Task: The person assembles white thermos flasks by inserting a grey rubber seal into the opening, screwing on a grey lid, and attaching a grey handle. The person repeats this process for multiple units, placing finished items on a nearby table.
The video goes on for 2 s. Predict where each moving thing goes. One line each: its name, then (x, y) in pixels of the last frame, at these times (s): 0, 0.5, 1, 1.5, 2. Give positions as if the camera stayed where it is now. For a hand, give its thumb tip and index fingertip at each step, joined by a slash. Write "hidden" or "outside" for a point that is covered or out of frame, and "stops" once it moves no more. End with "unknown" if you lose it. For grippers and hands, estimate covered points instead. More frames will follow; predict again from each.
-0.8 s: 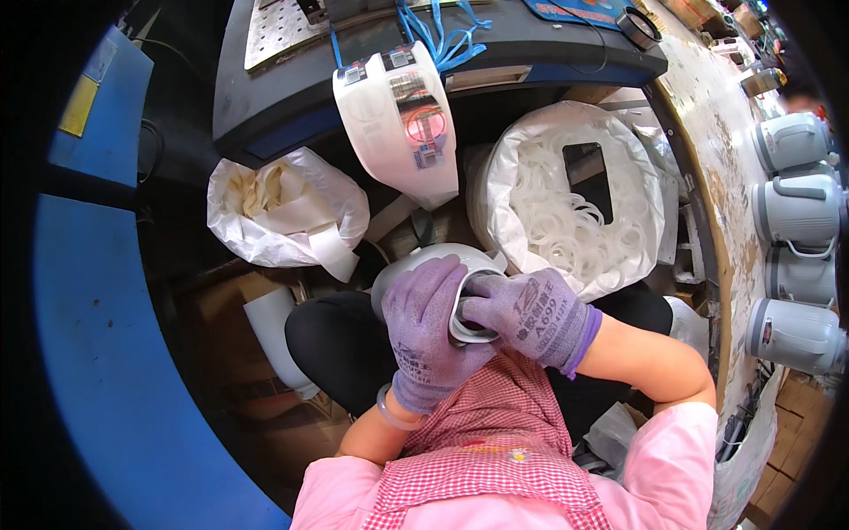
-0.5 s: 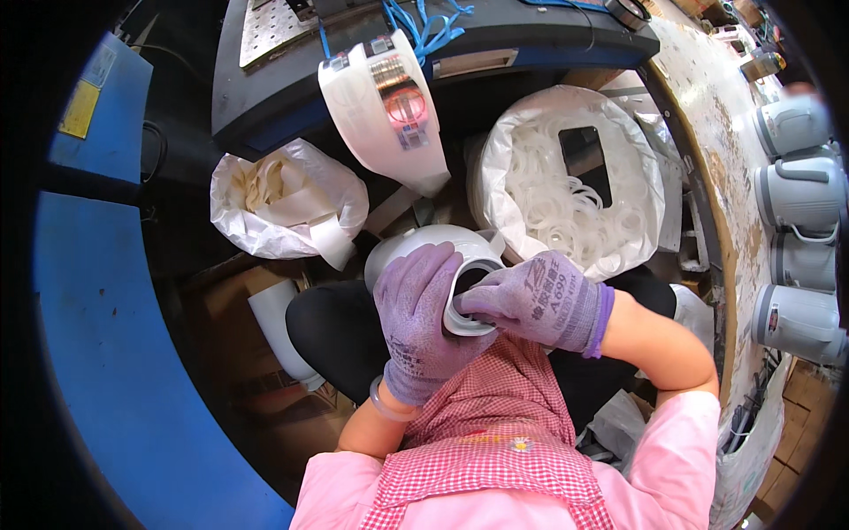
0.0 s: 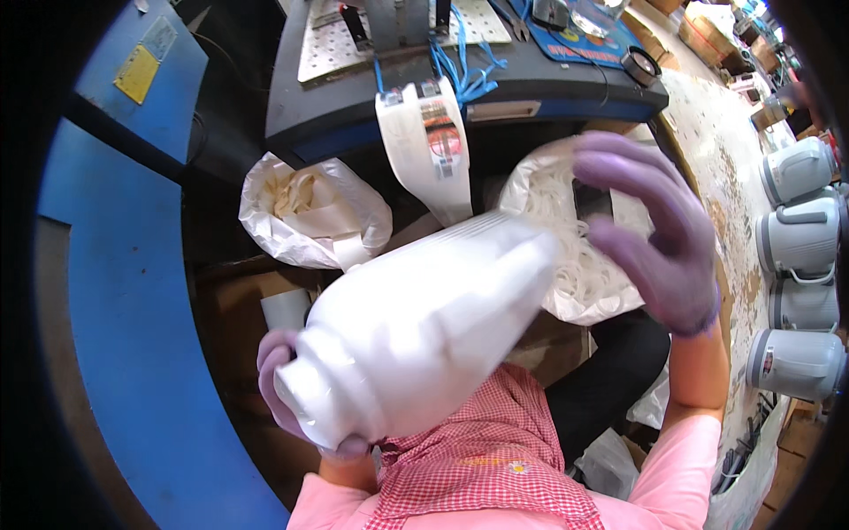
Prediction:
white thermos flask with handle: (418, 325) (511, 325) (494, 327) (481, 328) (483, 330)
red and silver label sticker: (443, 142) (452, 150) (570, 291) (550, 274) (518, 285)
left hand: (366, 433)/(284, 343) (460, 415)/(434, 363) (460, 417)/(415, 363) (453, 416)/(406, 364) (452, 414)/(404, 363)
right hand: (592, 236)/(585, 162) (437, 120)/(438, 107) (599, 294)/(593, 297) (584, 280)/(578, 284) (607, 290)/(615, 283)

